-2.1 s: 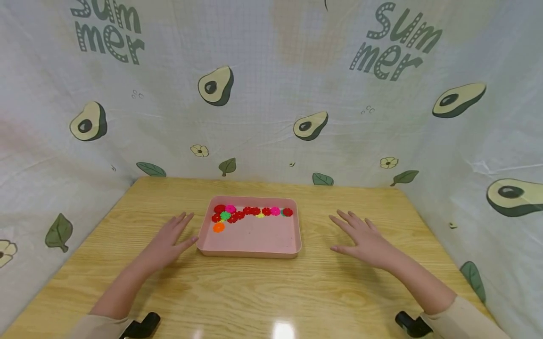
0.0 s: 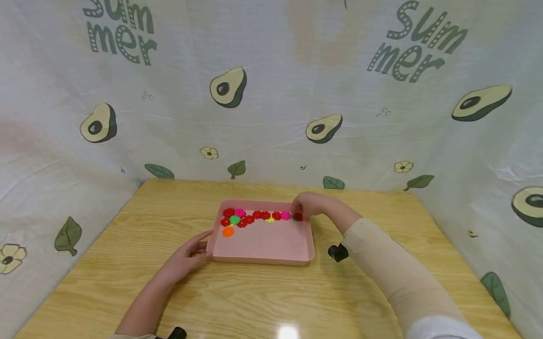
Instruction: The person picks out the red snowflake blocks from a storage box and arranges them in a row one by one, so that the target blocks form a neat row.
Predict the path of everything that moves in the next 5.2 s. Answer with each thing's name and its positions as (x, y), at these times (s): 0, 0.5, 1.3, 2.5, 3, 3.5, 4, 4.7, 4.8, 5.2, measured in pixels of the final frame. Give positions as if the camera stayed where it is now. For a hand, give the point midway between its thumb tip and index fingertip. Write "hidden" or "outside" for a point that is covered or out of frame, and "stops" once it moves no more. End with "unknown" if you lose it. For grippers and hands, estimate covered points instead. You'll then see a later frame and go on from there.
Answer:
red snowflake block: (298, 217) (296, 219) (299, 227) (300, 234) (301, 234) (305, 225) (316, 221) (319, 225) stops
right hand: (301, 218) (300, 221) (300, 231) (302, 237) (302, 236) (306, 230) (318, 226) (320, 227) (320, 228) (318, 231)

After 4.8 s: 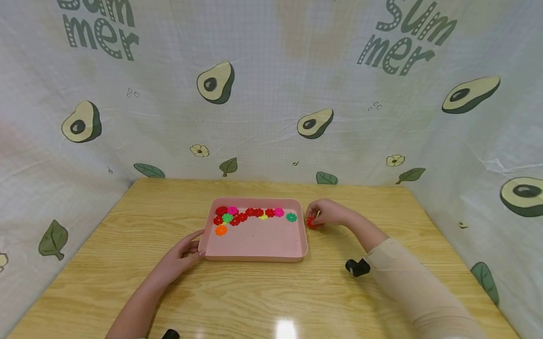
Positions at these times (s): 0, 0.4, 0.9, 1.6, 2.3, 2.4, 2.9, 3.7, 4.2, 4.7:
red snowflake block: (270, 213) (270, 213) (270, 213) (270, 213) (270, 213) (270, 213) (269, 213) (269, 221) (270, 223) (272, 225)
right hand: (313, 224) (311, 227) (311, 227) (296, 214) (274, 216) (273, 217) (268, 219) (269, 225) (270, 227) (271, 229)

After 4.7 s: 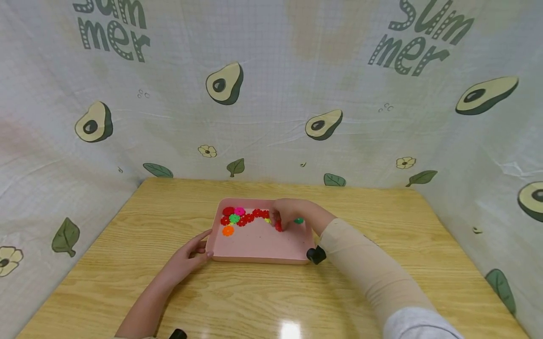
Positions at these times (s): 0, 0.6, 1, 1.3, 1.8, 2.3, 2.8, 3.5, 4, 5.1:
red snowflake block: (279, 226) (287, 229) (297, 227) (307, 227) (324, 221) (331, 224) (330, 226) stops
right hand: (279, 231) (288, 231) (297, 229) (307, 229) (325, 223) (334, 227) (332, 228) (331, 230) (332, 231) (299, 217)

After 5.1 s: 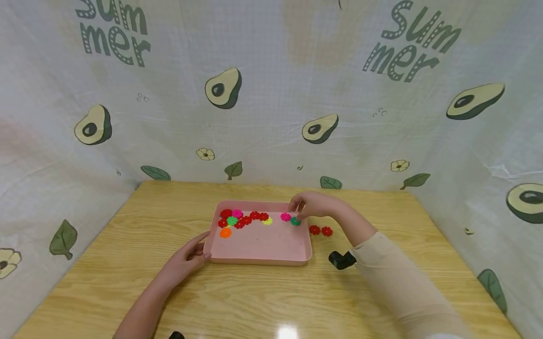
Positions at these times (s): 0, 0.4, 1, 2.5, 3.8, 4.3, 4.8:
red snowflake block: (264, 217) (264, 217) (264, 217) (267, 224) (284, 231) (297, 229) (315, 227)
right hand: (295, 218) (279, 218) (264, 220) (267, 230) (284, 232) (298, 231) (317, 228)

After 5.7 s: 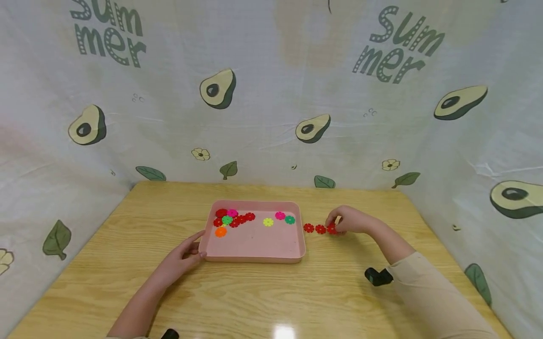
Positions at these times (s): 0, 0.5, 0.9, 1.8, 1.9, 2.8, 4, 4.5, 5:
right hand: (335, 231) (336, 234) (335, 233) (333, 234) (333, 234) (288, 221) (253, 221) (253, 224) (257, 228)

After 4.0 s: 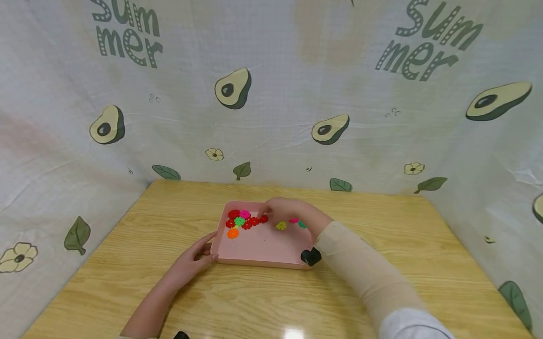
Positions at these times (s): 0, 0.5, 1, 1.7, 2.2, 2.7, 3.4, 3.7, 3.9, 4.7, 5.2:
red snowflake block: (263, 218) (265, 220) (269, 225) (273, 227) (282, 230) (295, 235) (316, 234) (328, 235) (337, 234) (364, 240) (363, 238)
right hand: (265, 224) (266, 227) (270, 232) (274, 235) (282, 235) (295, 239) (316, 239) (329, 237) (337, 238) (364, 242) (363, 240)

